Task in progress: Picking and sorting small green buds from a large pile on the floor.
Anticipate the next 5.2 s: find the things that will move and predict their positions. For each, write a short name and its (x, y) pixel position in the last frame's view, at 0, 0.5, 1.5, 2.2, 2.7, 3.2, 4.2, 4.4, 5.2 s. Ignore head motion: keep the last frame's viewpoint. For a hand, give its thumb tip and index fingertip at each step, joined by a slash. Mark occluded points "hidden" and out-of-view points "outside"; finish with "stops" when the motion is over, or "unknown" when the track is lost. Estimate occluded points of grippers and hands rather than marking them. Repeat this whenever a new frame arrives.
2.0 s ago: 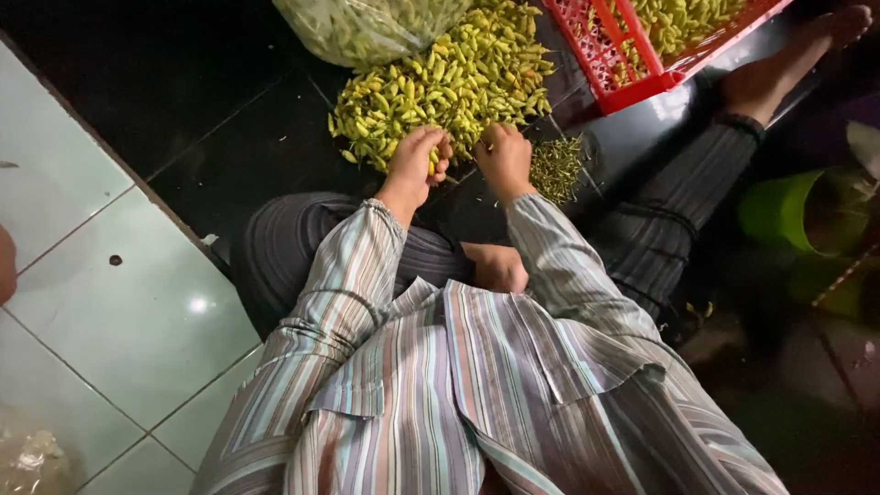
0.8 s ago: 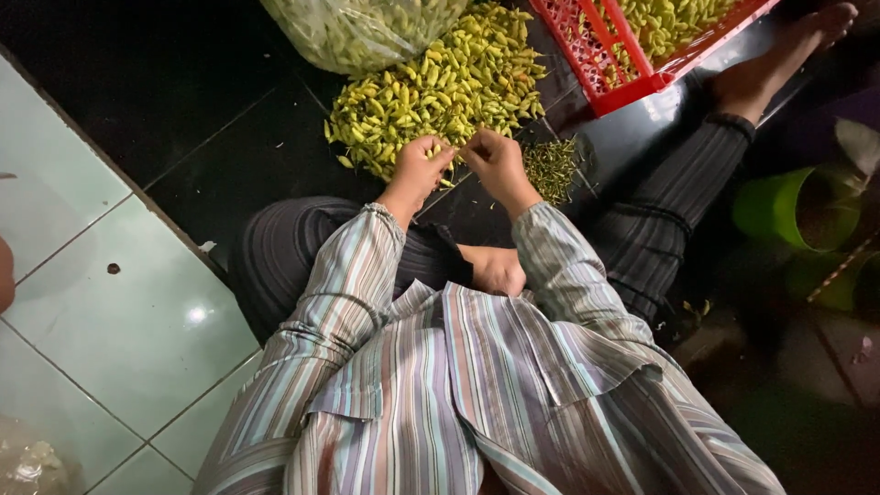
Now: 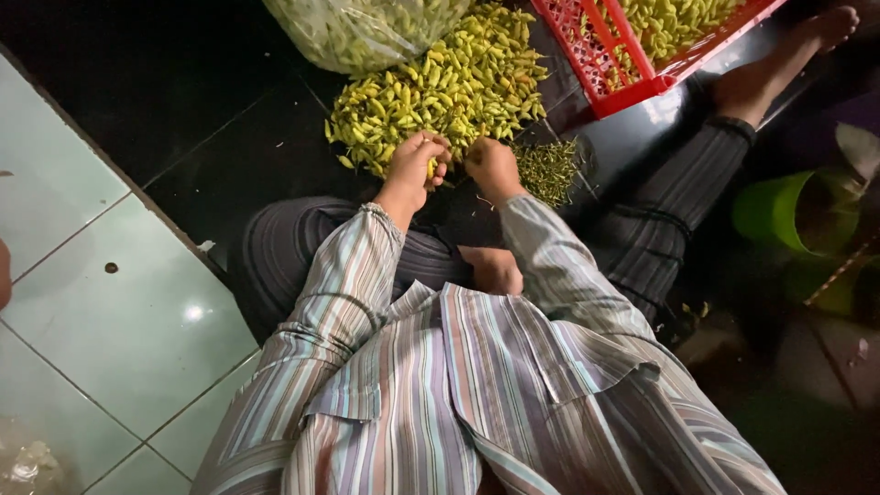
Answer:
handful of green chilies: (432, 166) (440, 156) (431, 159) (441, 150) (442, 155) (439, 165) (438, 153) (437, 147) (432, 154)
left hand: (440, 146)/(443, 144) (465, 159)/(460, 157) (431, 133)/(443, 138) (462, 147)/(457, 154) (468, 160)/(464, 154) (449, 140)/(450, 142) (462, 150)/(458, 154) (460, 145)/(458, 148) (436, 132)/(438, 135)
right hand: (468, 165)/(472, 158) (468, 143)/(474, 152) (465, 166)/(466, 162) (476, 151)/(475, 155) (470, 153)/(472, 155) (485, 183)/(490, 177) (469, 161)/(470, 153) (472, 150)/(473, 148) (462, 175)/(467, 171)

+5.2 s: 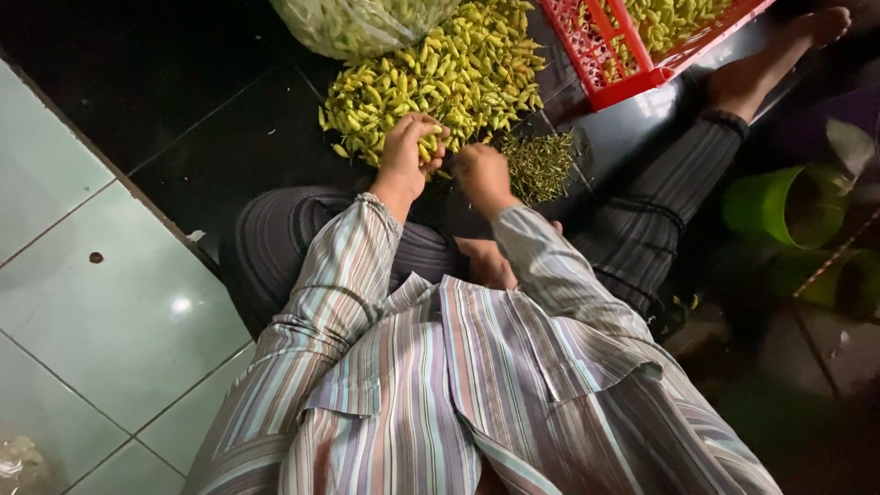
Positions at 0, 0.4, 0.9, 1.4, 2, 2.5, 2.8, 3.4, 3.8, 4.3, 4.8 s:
handful of green chilies: (428, 146) (433, 152) (441, 151) (433, 152) (425, 144) (433, 140) (432, 139) (443, 149) (437, 148) (438, 143) (405, 147)
small green chili: hidden hidden hidden hidden hidden hidden hidden hidden hidden (464, 143) (674, 288)
left hand: (432, 123)/(433, 126) (439, 130)/(442, 133) (461, 158)/(457, 155) (455, 155)/(449, 157) (430, 123)/(434, 122) (451, 137)/(452, 137) (456, 134)/(450, 139) (462, 157)/(454, 156) (453, 132)/(450, 134) (454, 137)/(447, 132) (407, 114)/(419, 132)
right hand: (457, 167)/(462, 163) (459, 167)/(459, 163) (468, 147)/(472, 150) (504, 137)/(506, 146) (450, 154)/(458, 150) (464, 143)/(470, 138) (465, 137)/(466, 135) (466, 142)/(471, 146) (487, 144)/(483, 143) (468, 149)/(466, 153) (674, 287)/(668, 295)

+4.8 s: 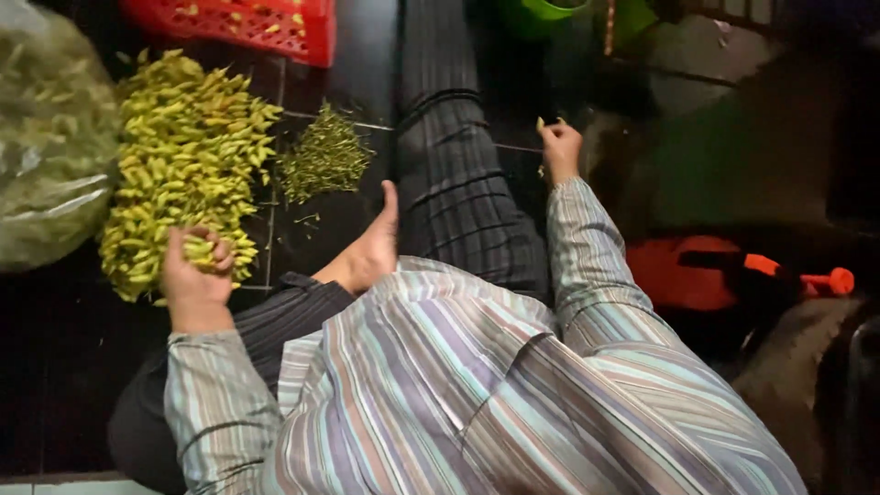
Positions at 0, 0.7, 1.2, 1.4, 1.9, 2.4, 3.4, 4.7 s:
handful of green chilies: (201, 252) (227, 230) (263, 242) (275, 244) (299, 230) hidden hidden hidden
left hand: (170, 227)/(196, 231) (171, 219)/(210, 205) (267, 224)/(267, 220) (283, 227)/(281, 222) (221, 246)/(252, 245) (145, 273)/(166, 269) (115, 288)/(123, 282) (117, 276)/(122, 268)
right hand: (541, 123)/(544, 133) (283, 167)/(250, 188) (259, 175)/(257, 198) (265, 176)/(263, 198) (304, 218)/(286, 206) (247, 59)/(258, 70) outside (257, 233)/(242, 227)

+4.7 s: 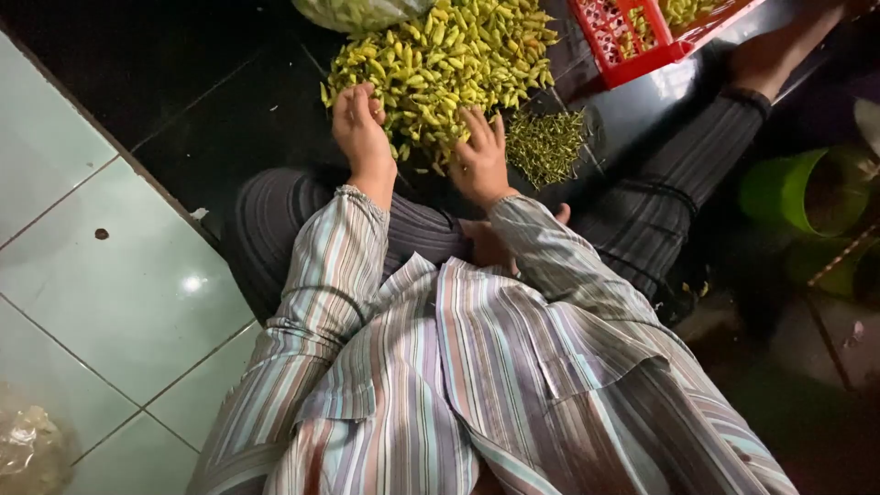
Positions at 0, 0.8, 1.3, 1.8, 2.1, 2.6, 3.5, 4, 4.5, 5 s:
handful of green chilies: hidden hidden hidden hidden (470, 153) (464, 153) (454, 152) (449, 153) (446, 150) (443, 147)
left hand: (359, 90)/(367, 88) (455, 147)/(447, 138) (474, 179)/(469, 173) (463, 155)/(468, 151) (470, 159)/(475, 146) (452, 138)/(454, 145) (475, 158)/(471, 161) (467, 160)/(464, 160) (452, 132)/(453, 140) (470, 146)/(467, 137)
right hand: (451, 153)/(450, 139) (495, 155)/(501, 151) (479, 163)/(486, 170) (503, 154)/(507, 163) (504, 151)/(505, 159) (492, 124)/(503, 126) (480, 154)/(481, 156) (503, 141)/(509, 150) (481, 140)/(481, 135) (472, 143)/(476, 144)

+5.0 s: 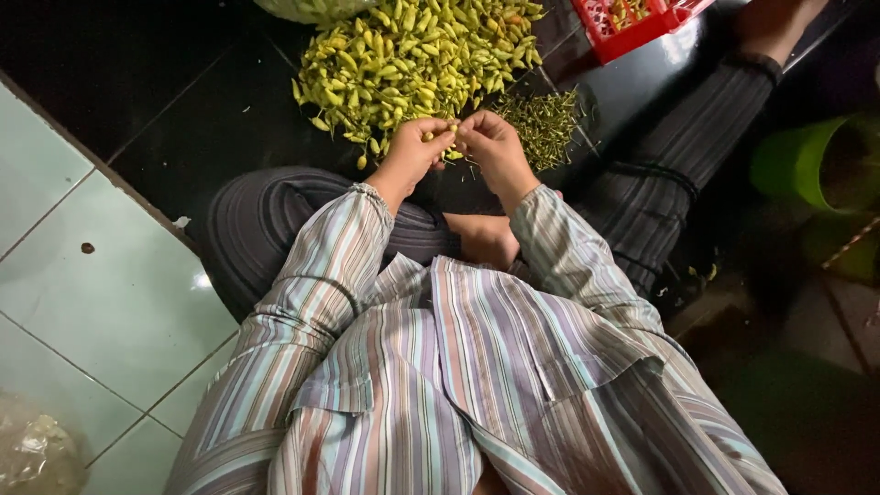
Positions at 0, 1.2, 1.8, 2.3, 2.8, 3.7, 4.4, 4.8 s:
left hand: (456, 134)/(453, 125) (442, 123)/(439, 132) (458, 145)/(453, 144) (452, 138)/(447, 144) (431, 107)/(432, 115) (446, 129)/(448, 129) (426, 109)/(422, 114) (437, 126)/(434, 129)
right hand: (457, 130)/(462, 131) (467, 148)/(472, 143) (467, 143)/(465, 139) (459, 136)/(468, 140) (455, 144)/(461, 139) (461, 140)/(465, 141) (454, 121)/(460, 119) (456, 116)/(456, 122)

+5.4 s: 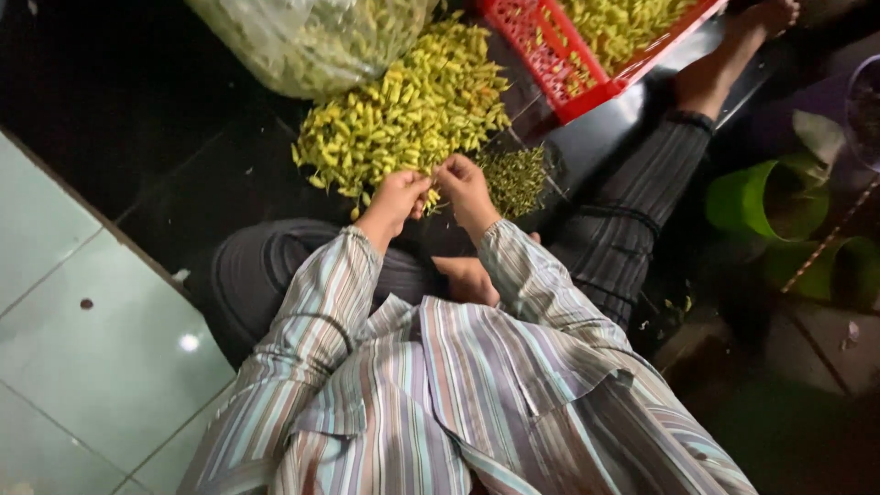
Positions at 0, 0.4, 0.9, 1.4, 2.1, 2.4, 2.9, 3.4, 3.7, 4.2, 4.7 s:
handful of green chilies: (425, 197) (410, 182) (403, 183) (415, 182) (407, 182) (400, 176) (406, 175) (399, 170) (407, 175) (419, 191) (411, 178)
left hand: (427, 178)/(428, 184) (411, 165)/(416, 173) (403, 158)/(409, 164) (433, 177)/(434, 178) (413, 160)/(414, 162) (402, 156)/(406, 152) (427, 167)/(426, 172) (414, 157)/(414, 167) (403, 158)/(404, 161) (427, 166)/(429, 174) (435, 176)/(432, 180)
right hand: (435, 169)/(439, 174) (463, 177)/(463, 169) (438, 167)/(441, 167) (437, 164)/(444, 170) (456, 174)/(460, 162) (435, 180)/(439, 174) (434, 185)/(438, 178) (459, 184)/(464, 175) (433, 195)/(439, 189) (444, 178)/(446, 170) (447, 171)/(449, 170)

